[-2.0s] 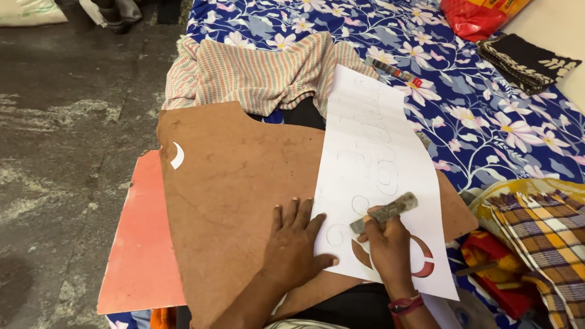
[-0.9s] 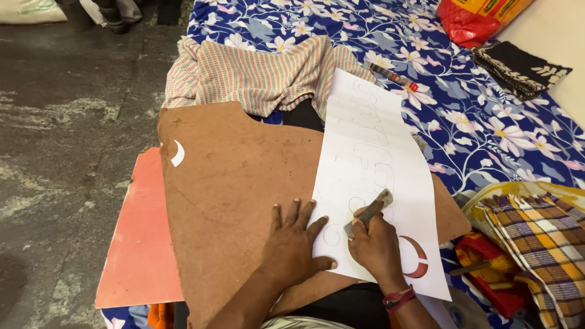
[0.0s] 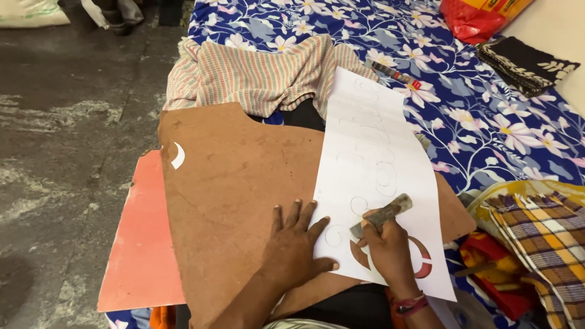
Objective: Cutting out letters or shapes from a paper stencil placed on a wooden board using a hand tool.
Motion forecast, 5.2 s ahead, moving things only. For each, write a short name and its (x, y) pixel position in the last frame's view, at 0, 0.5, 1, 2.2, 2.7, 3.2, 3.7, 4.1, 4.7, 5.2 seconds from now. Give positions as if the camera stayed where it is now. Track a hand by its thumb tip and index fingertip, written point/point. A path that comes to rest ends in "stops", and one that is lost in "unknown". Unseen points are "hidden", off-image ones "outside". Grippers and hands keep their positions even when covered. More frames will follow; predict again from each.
white paper stencil sheet: (378, 175) (378, 175) (378, 175) (378, 175) (382, 174) (364, 172) (356, 175) stops
flat metal cutting blade: (381, 216) (380, 214) (373, 211) (383, 223) (429, 240) (381, 224) (338, 212) (334, 211) (325, 206) (328, 208)
left hand: (337, 271)/(325, 219) (338, 270)/(325, 219) (337, 269)/(325, 218) (339, 271)/(326, 219) (356, 252)/(343, 213) (315, 234)/(308, 202) (313, 240)/(304, 205) stops
right hand: (365, 224)/(364, 218) (364, 223)/(364, 217) (359, 224)/(361, 216) (371, 232)/(364, 225) (408, 237)/(402, 228) (361, 228)/(353, 222) (326, 220)/(321, 217) (323, 220)/(319, 217) (318, 219)/(329, 225) (321, 222)/(324, 223)

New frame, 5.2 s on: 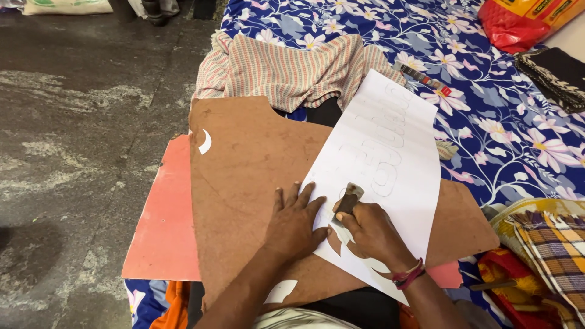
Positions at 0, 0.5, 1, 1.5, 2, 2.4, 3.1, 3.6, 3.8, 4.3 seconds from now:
flat metal cutting blade: (347, 203) (350, 204) (354, 206) (357, 212) (360, 217) (363, 221) (353, 199) stops
right hand: (339, 216)/(342, 218) (341, 217)/(341, 216) (343, 223)/(343, 220) (347, 229)/(346, 228) (354, 232)/(361, 242) (354, 235)/(363, 245) (343, 210)/(341, 207) (340, 209)/(338, 206) (339, 208)/(345, 213) (343, 213)/(340, 210)

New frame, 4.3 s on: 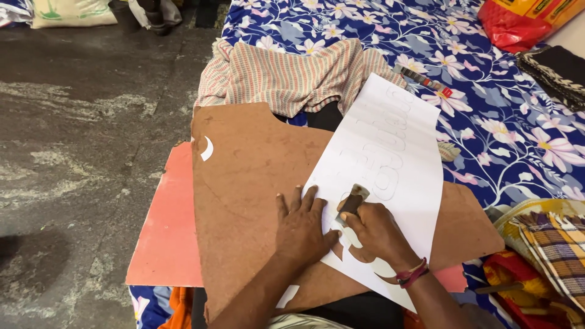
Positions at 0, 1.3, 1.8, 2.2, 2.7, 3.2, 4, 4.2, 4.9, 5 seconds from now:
flat metal cutting blade: (352, 204) (367, 216) (367, 219) (410, 224) (396, 228) (391, 231) (393, 233) (395, 233) (406, 236) (405, 236)
left hand: (337, 235)/(321, 201) (338, 232)/(321, 199) (339, 233)/(321, 200) (345, 234)/(333, 198) (350, 234)/(337, 199) (348, 235)/(336, 202) (346, 230)/(336, 201) (339, 226)/(336, 202) (349, 229)/(352, 221) (345, 221)/(346, 218)
right hand: (345, 218)/(343, 215) (357, 230)/(358, 236) (364, 233)/(366, 240) (389, 229)/(386, 222) (378, 231)/(379, 227) (373, 236)/(373, 231) (371, 237)/(371, 235) (374, 236)/(372, 235) (384, 233)/(374, 232) (384, 234)/(375, 235)

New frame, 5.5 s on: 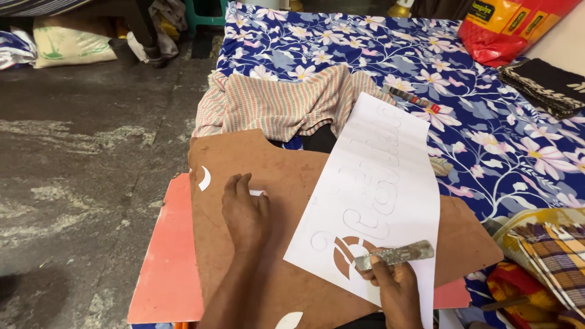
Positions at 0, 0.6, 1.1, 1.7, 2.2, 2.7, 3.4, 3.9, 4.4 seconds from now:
white paper stencil sheet: (376, 196) (381, 196) (386, 197) (392, 184) (390, 189) (392, 178) (389, 191) (389, 205) (413, 177)
flat metal cutting blade: (395, 256) (471, 288) (485, 290) (560, 287) hidden hidden hidden hidden hidden
small white paper strip: (257, 193) (213, 174) stops
left hand: (258, 193)/(250, 178) (330, 196)/(315, 182) (327, 189)/(319, 184) (289, 220)/(264, 190) (259, 241)/(246, 206) (314, 223)/(302, 188) (293, 233)/(271, 205) (352, 176)/(359, 172) (351, 138)/(372, 104)
right hand: (374, 257)/(368, 257) (444, 303)/(439, 289) (463, 292)/(461, 283) (546, 287)/(538, 281) (565, 289)/(549, 279) outside/(583, 278) (550, 285)/(544, 293) unknown

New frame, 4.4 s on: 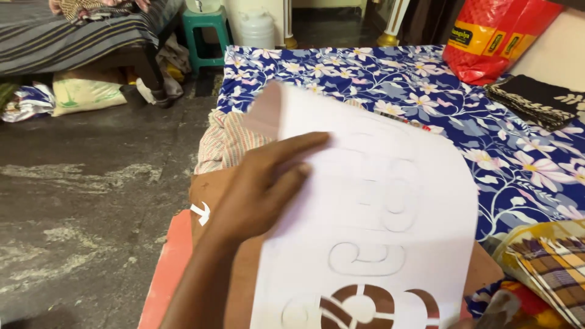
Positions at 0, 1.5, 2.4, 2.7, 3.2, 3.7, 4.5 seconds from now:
white paper stencil sheet: (370, 201) (225, 227) (222, 223) stops
flat metal cutting blade: hidden (378, 262) (364, 238) (359, 238) (360, 242) (354, 245) (358, 241)
left hand: (311, 170)/(327, 138) (307, 287)/(298, 256) (322, 293)/(306, 250) stops

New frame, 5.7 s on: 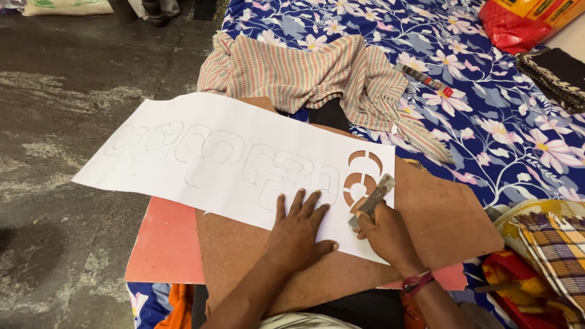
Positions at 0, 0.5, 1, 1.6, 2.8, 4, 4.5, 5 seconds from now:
white paper stencil sheet: (242, 164) (242, 164) (242, 164) (242, 164) (242, 164) (318, 161) (337, 161) (324, 158)
flat metal cutting blade: (371, 202) (369, 204) (365, 208) (360, 211) (439, 166) (441, 238) (451, 265) (386, 239)
left hand: (336, 249)/(325, 205) (336, 249)/(324, 206) (334, 248)/(323, 206) (334, 249)/(322, 205) (335, 249)/(325, 206) (316, 235)/(304, 201) (318, 223)/(310, 188) (335, 285)/(327, 230)
right hand: (358, 213)/(358, 214) (360, 216)/(360, 218) (360, 221)/(359, 220) (360, 226)/(366, 225) (400, 184)/(394, 189) (418, 231)/(407, 228) (428, 256)/(418, 254) (370, 243)/(364, 236)

